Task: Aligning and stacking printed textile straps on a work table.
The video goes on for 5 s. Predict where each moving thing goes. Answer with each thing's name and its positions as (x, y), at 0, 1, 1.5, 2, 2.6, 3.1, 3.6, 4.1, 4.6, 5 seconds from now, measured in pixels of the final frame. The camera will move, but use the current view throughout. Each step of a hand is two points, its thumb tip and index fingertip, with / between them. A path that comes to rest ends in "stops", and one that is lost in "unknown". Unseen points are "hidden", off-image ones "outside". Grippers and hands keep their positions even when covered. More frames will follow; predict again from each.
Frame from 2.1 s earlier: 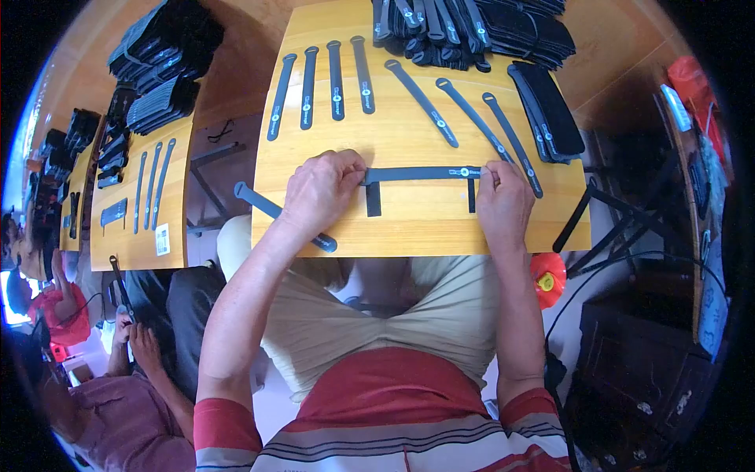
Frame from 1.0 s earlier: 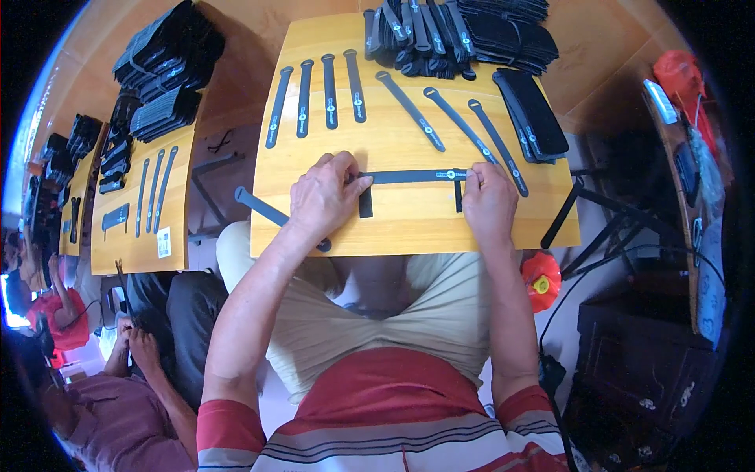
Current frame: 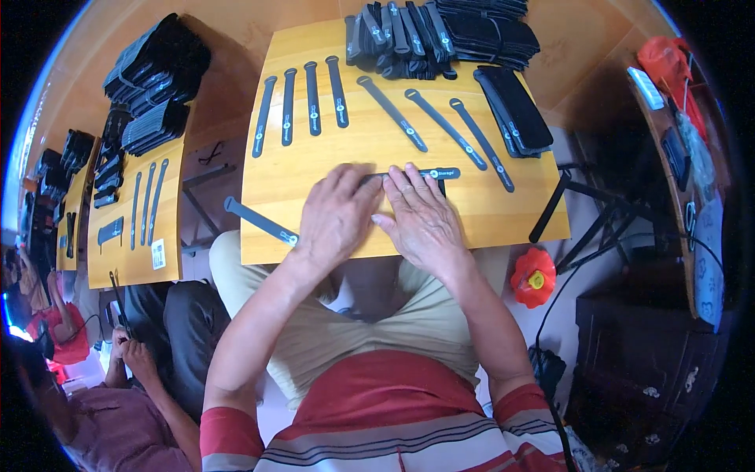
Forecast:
black printed hook-and-loop strap: (267, 224) (267, 224) (267, 224) (267, 224) (267, 228) (302, 310) (360, 288) (398, 204) (399, 187) (398, 185)
left hand: (369, 196)/(368, 176) (342, 220)/(335, 179) (345, 222)/(338, 186) (346, 222)/(338, 187) (303, 319)/(294, 306) (295, 297)/(302, 295) (300, 273)/(303, 274) (332, 208)/(335, 206) (334, 195)/(338, 200) (335, 193)/(339, 198)
right hand: (377, 218)/(390, 178) (378, 215)/(389, 177) (380, 214)/(389, 178) (389, 208)/(414, 169) (311, 258)/(300, 237) (357, 336)/(344, 332) (413, 300)/(413, 289) (459, 212)/(461, 194) (468, 186)/(466, 177) (468, 186)/(466, 177)

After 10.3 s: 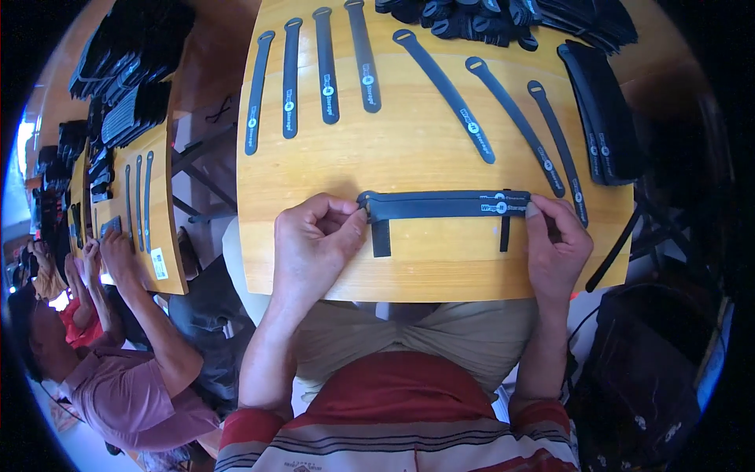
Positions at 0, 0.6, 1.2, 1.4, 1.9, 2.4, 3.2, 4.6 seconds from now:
black printed hook-and-loop strap: (563, 150) (563, 150) (563, 150) (563, 150) (563, 150) (563, 150) (563, 150) (565, 248)
left hand: (359, 212)/(356, 218) (355, 214)/(351, 218) (354, 213)/(351, 213) (355, 211)/(352, 212) (354, 209)/(351, 213) (356, 210)/(346, 200) (373, 245)/(362, 193) (364, 246)/(349, 202)
right hand: (531, 207)/(530, 200) (526, 207)/(527, 198) (524, 203)/(525, 196) (523, 203)/(525, 196) (523, 205)/(523, 199) (517, 203)/(521, 194) (478, 238)/(489, 206) (539, 296)/(548, 279)

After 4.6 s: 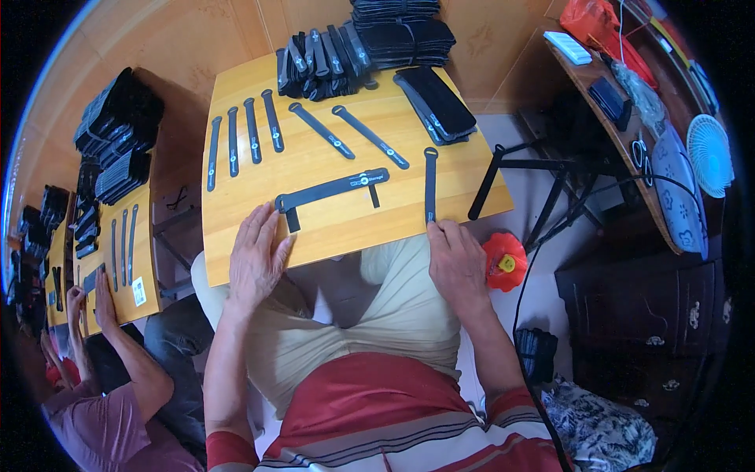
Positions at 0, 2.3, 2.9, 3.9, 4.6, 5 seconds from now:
black printed hook-and-loop strap: (431, 195) (332, 198) stops
left hand: (289, 241)/(274, 212) (279, 214)/(281, 216) (281, 217)/(283, 219) stops
right hand: (435, 243)/(433, 225) (391, 188)/(391, 179) (399, 186)/(398, 179) stops

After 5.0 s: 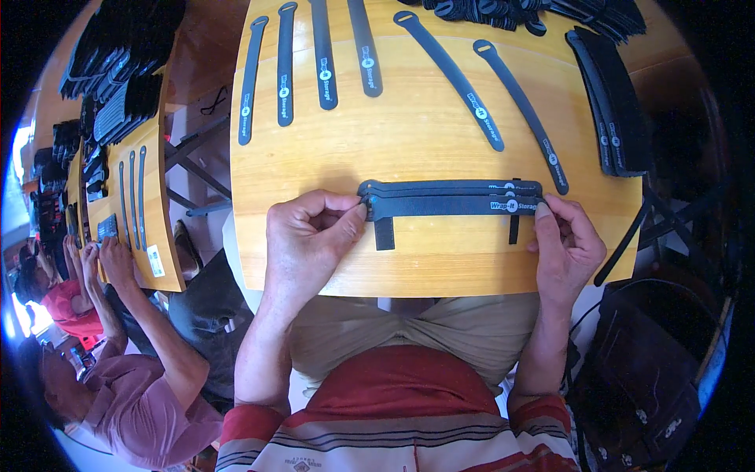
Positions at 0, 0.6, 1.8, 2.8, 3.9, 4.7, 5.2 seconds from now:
left hand: (361, 210)/(359, 209) (358, 213)/(357, 211) (352, 210)/(353, 210) (355, 211)/(355, 210) (355, 204)/(355, 206) (337, 196)/(331, 190) (349, 216)/(357, 201)
right hand: (541, 208)/(542, 197) (537, 211)/(541, 200) (531, 207)/(535, 200) (530, 206)/(535, 199) (527, 203)/(533, 194) (451, 225)/(464, 190) (450, 222)/(464, 190)

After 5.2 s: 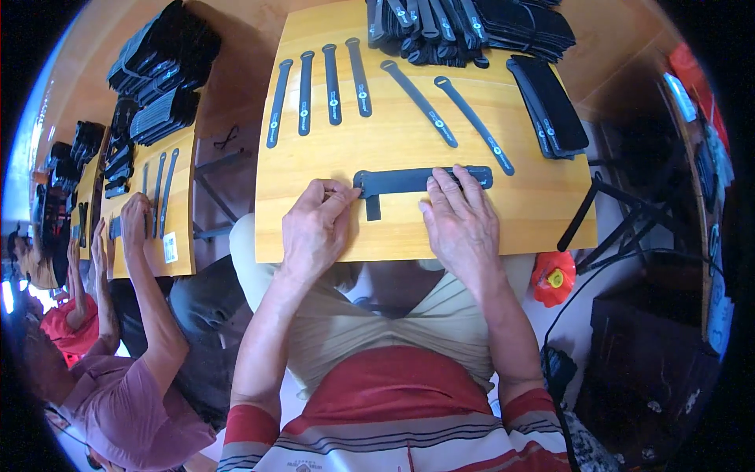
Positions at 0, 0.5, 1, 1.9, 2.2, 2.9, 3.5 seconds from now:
black printed hook-and-loop strap: (578, 216) (578, 216) (578, 216) (580, 214) (580, 240) (458, 289) (428, 219)
left hand: (347, 203)/(353, 192) (392, 218)/(383, 179) (369, 235)/(365, 187) (365, 228)/(357, 181) (361, 231)/(350, 189) (403, 308)/(410, 295) (367, 228)/(364, 227)

